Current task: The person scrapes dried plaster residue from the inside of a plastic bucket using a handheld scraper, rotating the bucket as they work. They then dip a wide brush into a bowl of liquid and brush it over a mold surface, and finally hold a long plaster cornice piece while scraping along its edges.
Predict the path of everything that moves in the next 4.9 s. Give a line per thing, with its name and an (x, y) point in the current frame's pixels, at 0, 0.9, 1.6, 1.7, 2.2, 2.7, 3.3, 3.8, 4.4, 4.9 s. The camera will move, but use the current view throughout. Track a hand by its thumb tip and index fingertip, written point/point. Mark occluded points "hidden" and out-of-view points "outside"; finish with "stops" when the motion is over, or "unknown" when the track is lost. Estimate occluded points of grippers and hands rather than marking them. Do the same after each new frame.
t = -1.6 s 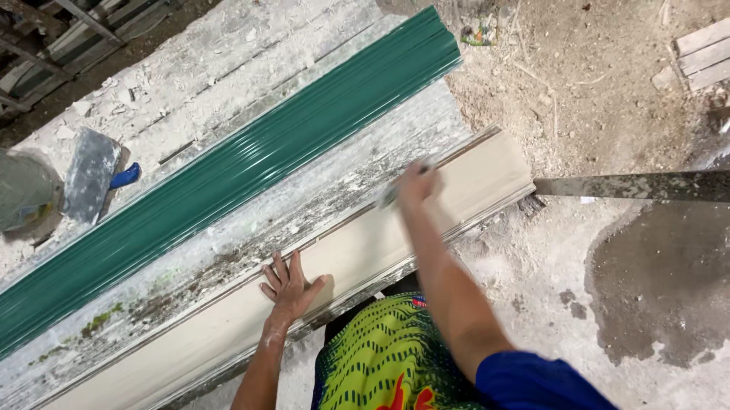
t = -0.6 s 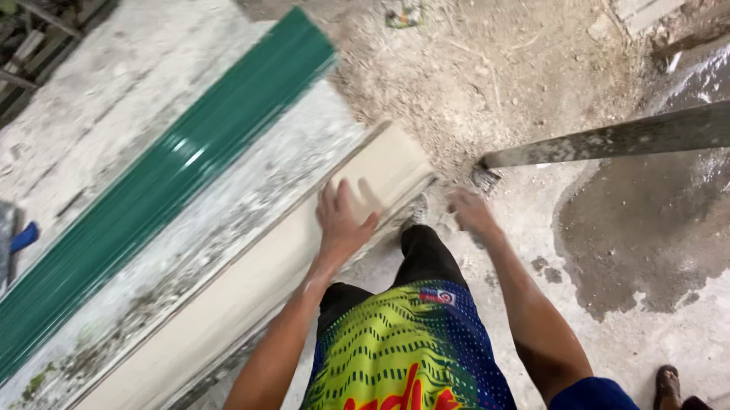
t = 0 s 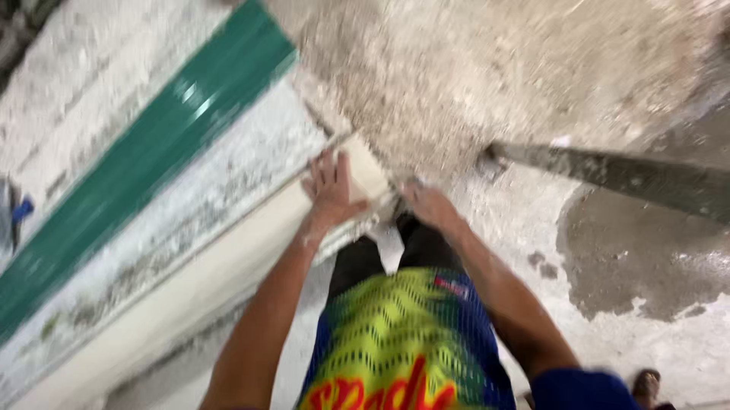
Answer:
small metal hand scraper: (417, 200) (419, 200) (419, 94) (417, 46) (356, 61) (363, 40) (374, 43) (369, 75) (387, 96) (387, 124)
left hand: (372, 203)/(342, 149) (363, 210)/(338, 157) (323, 160)/(290, 149) (325, 162)/(292, 150) (331, 168)/(300, 155) (330, 166)/(299, 153) (322, 164)/(292, 153) (322, 162)/(290, 150) (323, 162)/(292, 150) (322, 158)/(287, 146)
right hand: (408, 196)/(418, 197) (407, 182)/(411, 175) (425, 104)/(420, 95) (402, 42)/(416, 25) (345, 65)/(350, 59) (349, 60)/(368, 40) (357, 60)/(365, 39) (352, 63)/(360, 41) (378, 90)/(387, 74) (375, 105)/(382, 82)

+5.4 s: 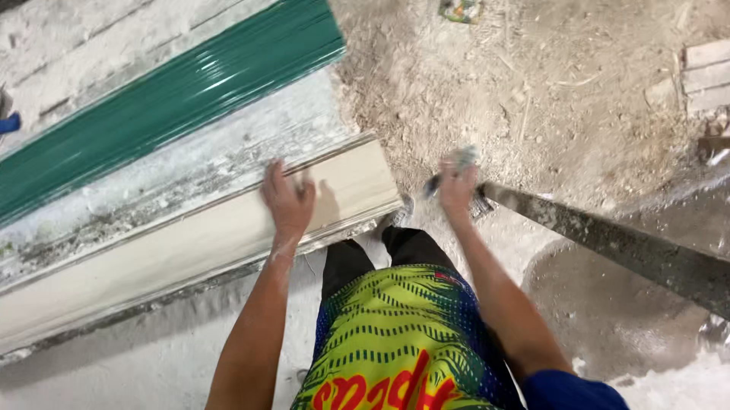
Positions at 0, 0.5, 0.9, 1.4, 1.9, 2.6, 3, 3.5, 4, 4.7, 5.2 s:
small metal hand scraper: (452, 171) (455, 143) (409, 107) (423, 112) (399, 116) (380, 120) (336, 133) (355, 120) (243, 161) (177, 184) (171, 186)
left hand: (307, 176)/(278, 154) (304, 201)/(259, 184) (326, 209)/(285, 182) (319, 207)/(278, 181) (285, 208)/(232, 212) (283, 206)/(230, 207) (293, 205)/(241, 205) (306, 203)/(250, 199) (305, 211)/(280, 182) (153, 227)/(110, 242) (150, 226)/(113, 240)
right hand: (445, 156)/(464, 149) (438, 161)/(453, 151) (411, 125)/(421, 104) (429, 121)/(422, 113) (399, 117)/(413, 112) (383, 126)/(383, 119) (335, 139)/(315, 149) (354, 128)/(338, 136) (248, 164)/(233, 172) (176, 191)/(170, 197) (175, 184)/(163, 192)

